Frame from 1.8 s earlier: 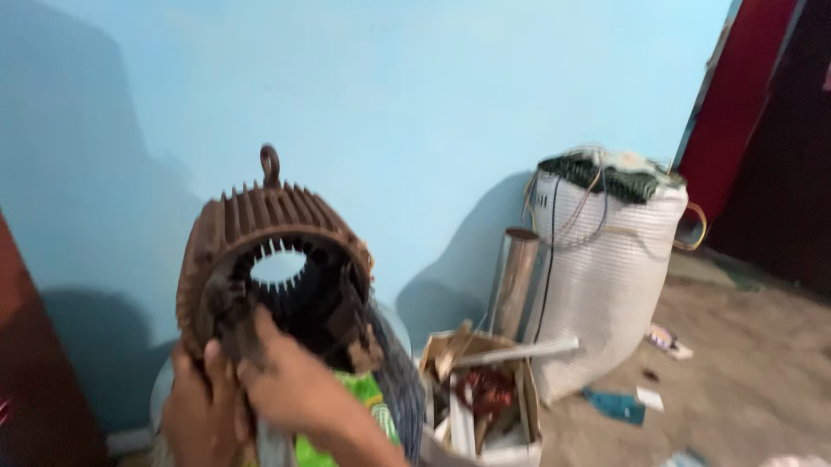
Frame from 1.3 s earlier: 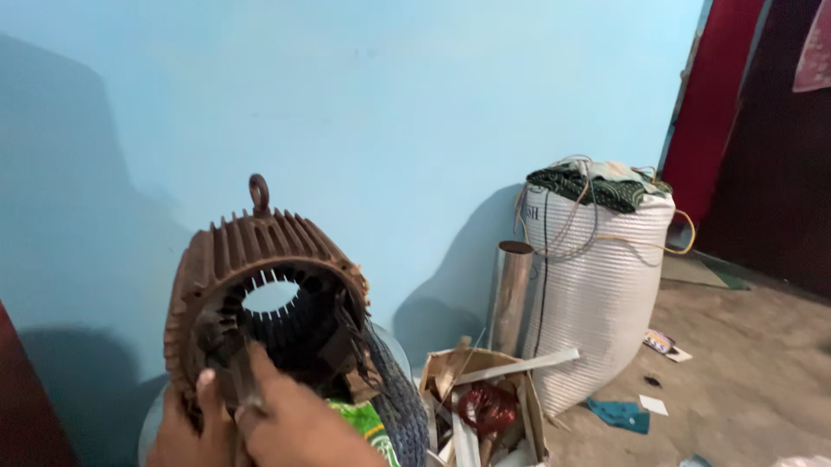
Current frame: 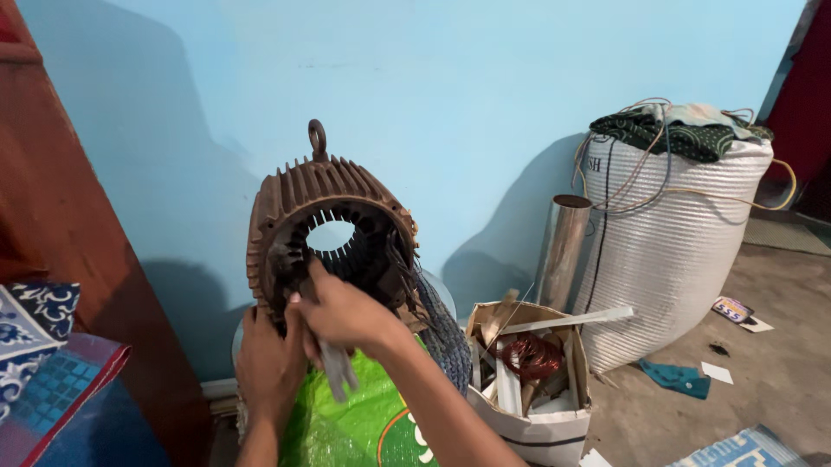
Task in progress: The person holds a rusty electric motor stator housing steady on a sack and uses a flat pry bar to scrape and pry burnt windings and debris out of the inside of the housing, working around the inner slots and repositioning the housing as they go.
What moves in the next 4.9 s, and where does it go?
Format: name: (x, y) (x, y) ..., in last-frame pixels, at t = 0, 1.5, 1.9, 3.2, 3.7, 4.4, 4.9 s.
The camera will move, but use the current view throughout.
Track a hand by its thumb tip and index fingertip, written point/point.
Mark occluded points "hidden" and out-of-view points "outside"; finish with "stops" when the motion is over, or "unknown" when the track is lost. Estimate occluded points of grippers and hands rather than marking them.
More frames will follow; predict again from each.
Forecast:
flat metal pry bar: (330, 340) (336, 348) (334, 331) (325, 316) (334, 324) (342, 322) (355, 321)
left hand: (294, 301)/(279, 306) (300, 300)/(293, 307) (240, 338)/(207, 335) unknown
right hand: (305, 303)/(311, 262) (307, 307)/(302, 278) (312, 299)/(309, 273) (303, 290)/(302, 271) (307, 296)/(308, 273) (311, 290)/(307, 280) (326, 296)/(312, 291)

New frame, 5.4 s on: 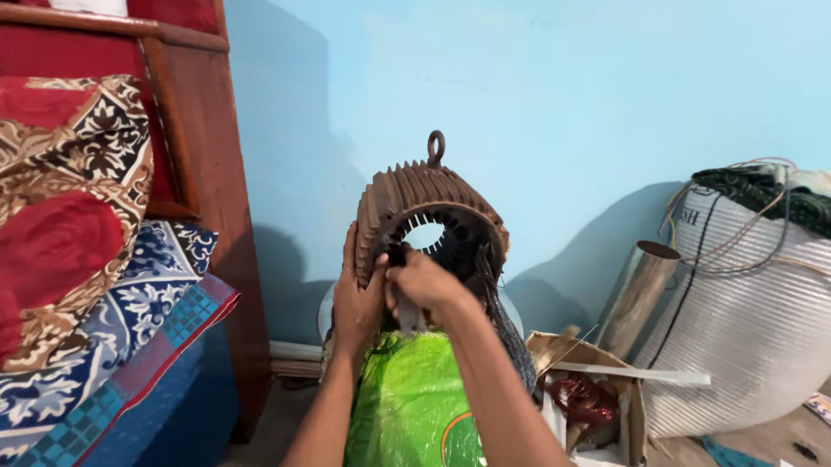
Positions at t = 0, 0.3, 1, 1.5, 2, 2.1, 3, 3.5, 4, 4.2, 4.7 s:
flat metal pry bar: (406, 305) (418, 321) (396, 313) (420, 321) (423, 309) (421, 307) (417, 311) (421, 325) (425, 321) (424, 309) (437, 301)
left hand: (386, 261)/(352, 228) (383, 257)/(350, 222) (373, 264)/(345, 228) (374, 264)/(351, 232) (377, 265)/(350, 234) (377, 265)/(350, 234) (378, 265)/(351, 235) (379, 274)/(352, 252) (423, 305)/(420, 312) (430, 318)/(422, 326) (442, 301)/(419, 272)
right hand: (388, 277)/(385, 269) (400, 287)/(392, 280) (385, 279)/(378, 268) (401, 284)/(397, 259) (417, 292)/(420, 259) (415, 295)/(416, 273) (407, 303)/(417, 265) (409, 306)/(421, 263) (463, 282)/(452, 285) (471, 168)/(472, 182) (414, 156)/(432, 159)

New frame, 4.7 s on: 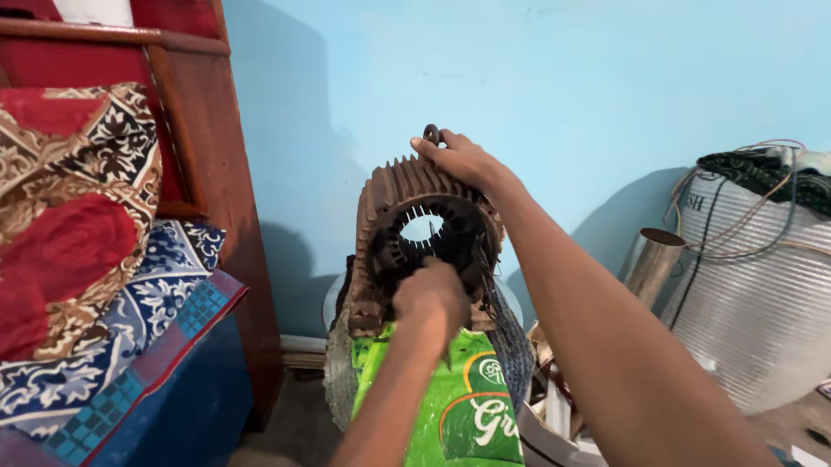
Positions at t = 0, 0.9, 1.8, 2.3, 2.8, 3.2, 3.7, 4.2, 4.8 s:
flat metal pry bar: (439, 292) (435, 280) (455, 306) (440, 291) (444, 295) (438, 289) (447, 264) (454, 310) (456, 277)
left hand: (444, 292)/(422, 264) (438, 306)/(431, 263) (459, 317)/(427, 268) (456, 311)/(432, 271) (459, 315)/(429, 269) (448, 293)/(432, 275) (463, 291)/(457, 285) (470, 301)/(432, 258) (458, 305)/(452, 289)
right hand: (413, 150)/(431, 153) (425, 159)/(418, 161) (417, 160)/(424, 159) (416, 157)/(424, 156) (417, 159)/(415, 159) stops

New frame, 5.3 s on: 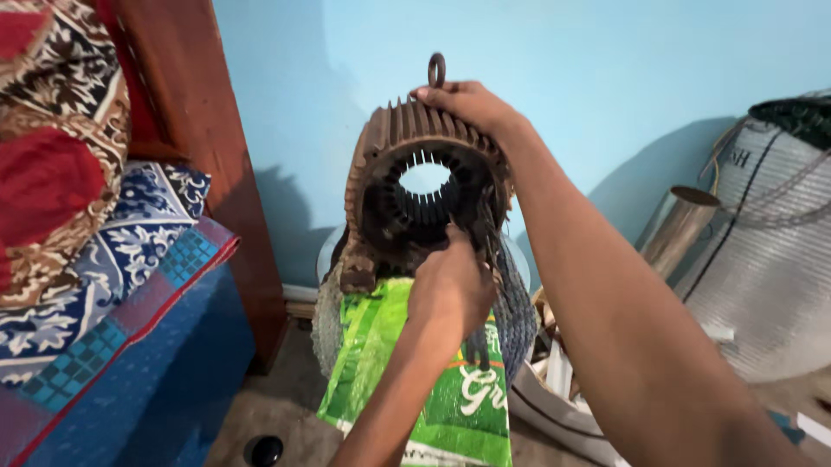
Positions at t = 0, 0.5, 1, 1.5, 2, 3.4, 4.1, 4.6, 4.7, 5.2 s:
flat metal pry bar: (466, 285) (465, 265) (458, 239) (396, 260) (422, 285) (434, 265) (430, 249) (429, 230) (427, 229) (426, 217)
left hand: (481, 263)/(446, 223) (469, 243)/(448, 215) (477, 261)/(442, 213) (400, 292)/(398, 253) (428, 266)/(422, 232) (434, 273)/(426, 256) (428, 281)/(421, 230) (436, 257)/(423, 226) (435, 255)/(425, 236) (433, 275)/(430, 256)
right hand: (419, 94)/(419, 103) (422, 95)/(423, 105) (423, 96)/(425, 105) (415, 98)/(419, 110) (414, 103)/(419, 109) (427, 103)/(437, 93) (477, 240)/(494, 214) (459, 250)/(487, 216) (459, 251)/(484, 219) (455, 246)/(475, 217)

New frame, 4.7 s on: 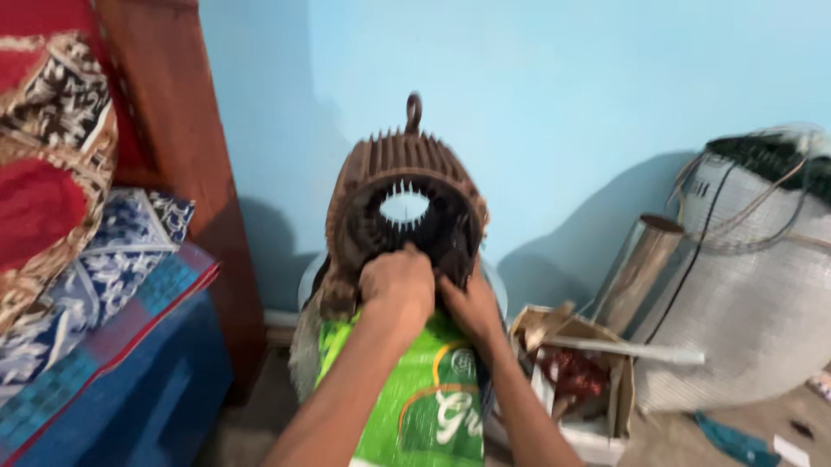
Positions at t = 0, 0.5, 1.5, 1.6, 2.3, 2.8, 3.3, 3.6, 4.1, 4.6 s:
flat metal pry bar: (408, 256) (406, 244) (401, 254) (390, 237) (398, 248) (403, 269) (400, 261) (401, 268) (399, 256) (402, 259)
left hand: (416, 281)/(406, 263) (413, 301)/(410, 282) (384, 313)/(385, 268) (378, 304)/(380, 253) (420, 277)/(392, 253) (419, 305)/(395, 263) (409, 304)/(394, 252) stops

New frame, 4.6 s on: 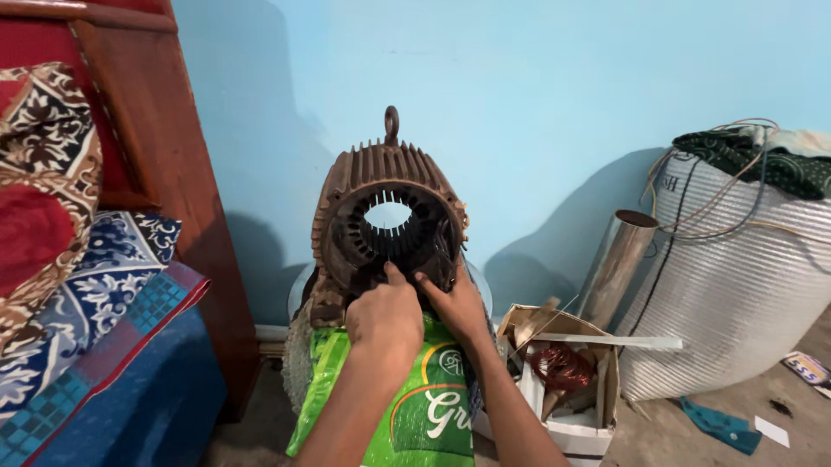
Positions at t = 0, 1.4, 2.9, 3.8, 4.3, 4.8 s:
flat metal pry bar: (390, 266) (385, 255) (412, 252) (410, 244) (411, 242) (414, 267)
left hand: (397, 310)/(378, 261) (402, 295)/(388, 279) (430, 282)/(409, 256) (429, 280)/(424, 272) (431, 279)/(414, 257) (421, 268)/(420, 265)

